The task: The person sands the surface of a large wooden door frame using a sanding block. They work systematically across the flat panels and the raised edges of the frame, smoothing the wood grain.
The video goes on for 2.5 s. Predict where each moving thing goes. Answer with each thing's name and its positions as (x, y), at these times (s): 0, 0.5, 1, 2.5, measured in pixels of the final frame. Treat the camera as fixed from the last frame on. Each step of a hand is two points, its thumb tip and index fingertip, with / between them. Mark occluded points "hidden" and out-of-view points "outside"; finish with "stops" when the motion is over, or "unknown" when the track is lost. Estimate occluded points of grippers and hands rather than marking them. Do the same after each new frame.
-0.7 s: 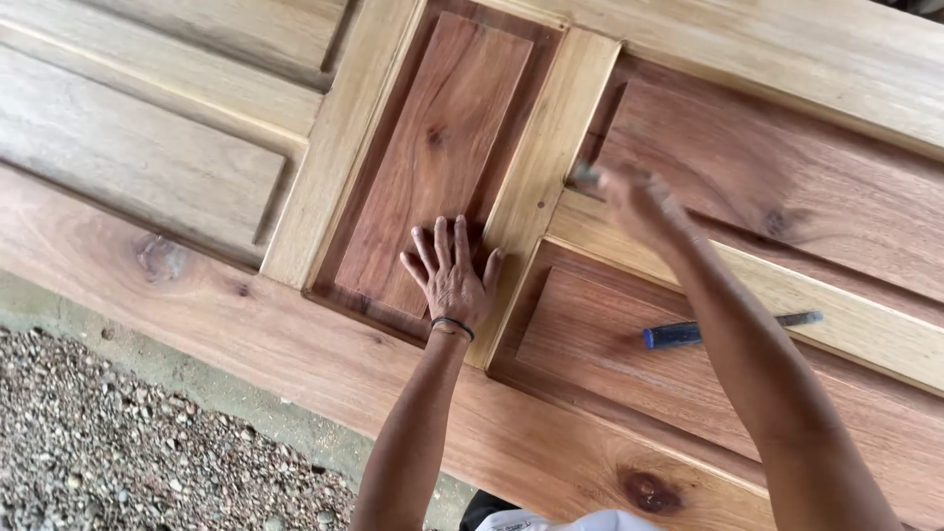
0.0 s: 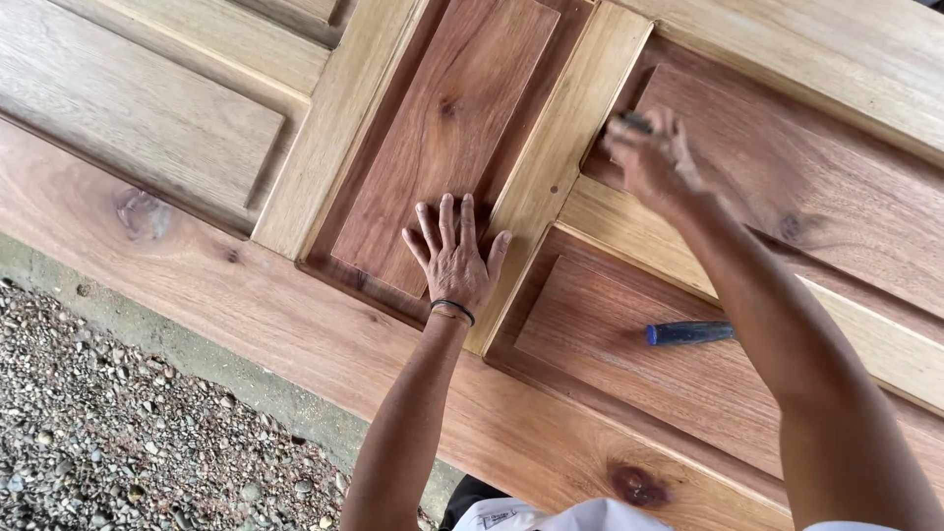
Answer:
small dark sanding block: (631, 124) (598, 157) (627, 112) (896, 205)
right hand: (617, 171)/(603, 145) (608, 179)/(608, 160) (624, 145)/(623, 135) (865, 224)/(869, 193)

